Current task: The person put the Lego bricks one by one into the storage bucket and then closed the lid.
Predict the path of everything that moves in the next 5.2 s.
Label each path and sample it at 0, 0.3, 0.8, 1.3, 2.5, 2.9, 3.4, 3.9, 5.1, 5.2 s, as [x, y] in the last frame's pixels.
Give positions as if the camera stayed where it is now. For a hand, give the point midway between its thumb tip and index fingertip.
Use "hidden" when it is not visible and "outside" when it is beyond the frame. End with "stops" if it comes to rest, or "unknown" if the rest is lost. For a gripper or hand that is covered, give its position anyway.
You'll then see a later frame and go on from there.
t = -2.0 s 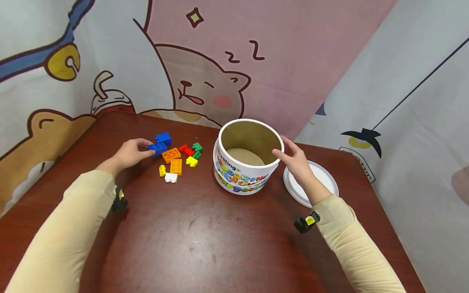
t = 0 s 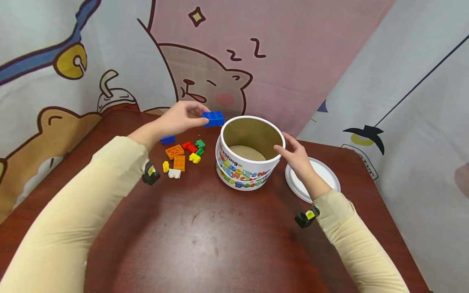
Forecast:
long blue brick: [213, 119] [235, 123] [246, 141] [252, 154] stops
square blue brick: [168, 140] [168, 140] [168, 140] [168, 140] [169, 136] [173, 131] [187, 123] [207, 112] [234, 147] [234, 147]
left hand: [214, 118] [236, 121] [251, 135] [217, 118] [172, 136] [176, 131] [191, 122] [213, 111] [248, 125] [239, 122]

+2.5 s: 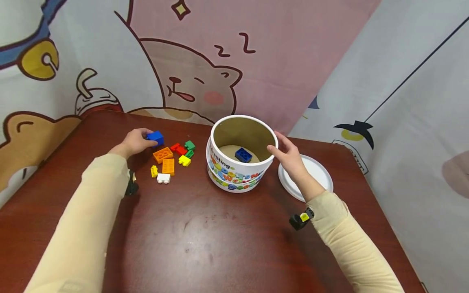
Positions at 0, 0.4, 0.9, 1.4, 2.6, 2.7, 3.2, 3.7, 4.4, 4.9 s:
square blue brick: [155, 138] [159, 134] [173, 125] [194, 115] [224, 155] stops
orange brick: [163, 155] [163, 155] [163, 155] [163, 155] [163, 155] [163, 155] [163, 155] [162, 154] [158, 152] [160, 143]
left hand: [159, 138] [163, 132] [179, 123] [202, 111] [239, 126] [230, 122] [174, 134] [164, 152] [160, 152] [162, 141]

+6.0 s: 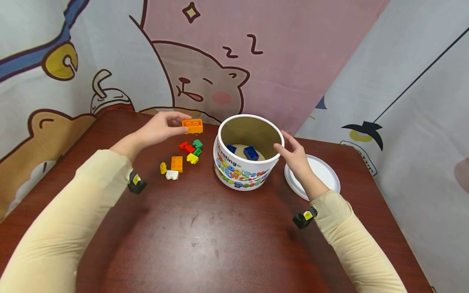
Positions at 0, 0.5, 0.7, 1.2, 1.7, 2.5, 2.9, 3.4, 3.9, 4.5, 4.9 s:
orange brick: [193, 126] [214, 124] [224, 125] [244, 135] hidden hidden hidden hidden hidden hidden hidden
orange brick: [177, 164] [177, 164] [177, 164] [177, 164] [177, 164] [177, 164] [177, 163] [178, 154] [184, 136] [215, 126] [237, 129]
left hand: [195, 124] [217, 121] [227, 122] [248, 129] [229, 125] [181, 158] [184, 162] [184, 153] [190, 133] [222, 124] [244, 127]

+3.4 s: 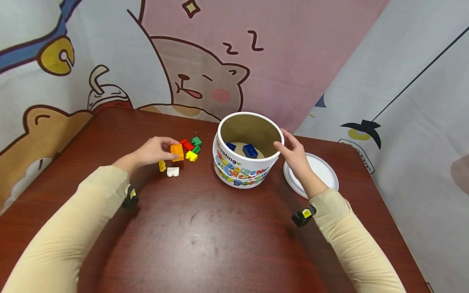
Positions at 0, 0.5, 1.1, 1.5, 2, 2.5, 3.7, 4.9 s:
orange brick: [177, 152] [183, 133] [215, 124] [237, 127] [248, 137] [242, 152] stops
small yellow brick: [162, 166] [162, 166] [162, 166] hidden hidden hidden [163, 165] [173, 146]
left hand: [183, 150] [190, 131] [222, 122] [244, 125] [255, 134] [242, 123] [170, 164] [179, 146]

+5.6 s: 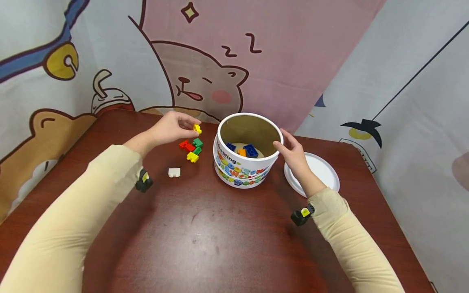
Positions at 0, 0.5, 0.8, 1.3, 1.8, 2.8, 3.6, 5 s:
small yellow brick: [197, 129] [214, 124] [229, 125] [243, 133] hidden hidden hidden hidden
small white brick: [174, 173] [174, 173] [174, 173] [174, 173] [174, 173] [174, 173] [173, 172] [187, 138]
left hand: [204, 130] [222, 126] [236, 126] [251, 134] [234, 127] [179, 162] [179, 174] [193, 138]

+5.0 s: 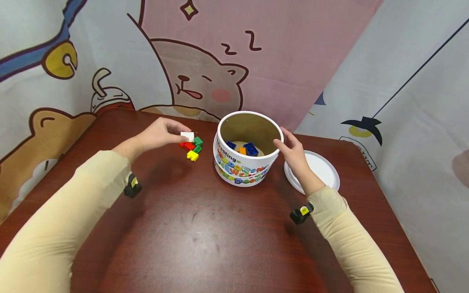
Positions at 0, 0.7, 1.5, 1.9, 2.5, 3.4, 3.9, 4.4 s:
small white brick: [188, 136] [218, 124] hidden hidden hidden hidden hidden hidden
small yellow brick: [193, 155] [193, 155] [193, 155] [193, 155] [194, 156] [193, 161] [189, 155] [188, 142]
left hand: [193, 137] [223, 124] [243, 125] [213, 133] [198, 154] [197, 163] [193, 156] [193, 143]

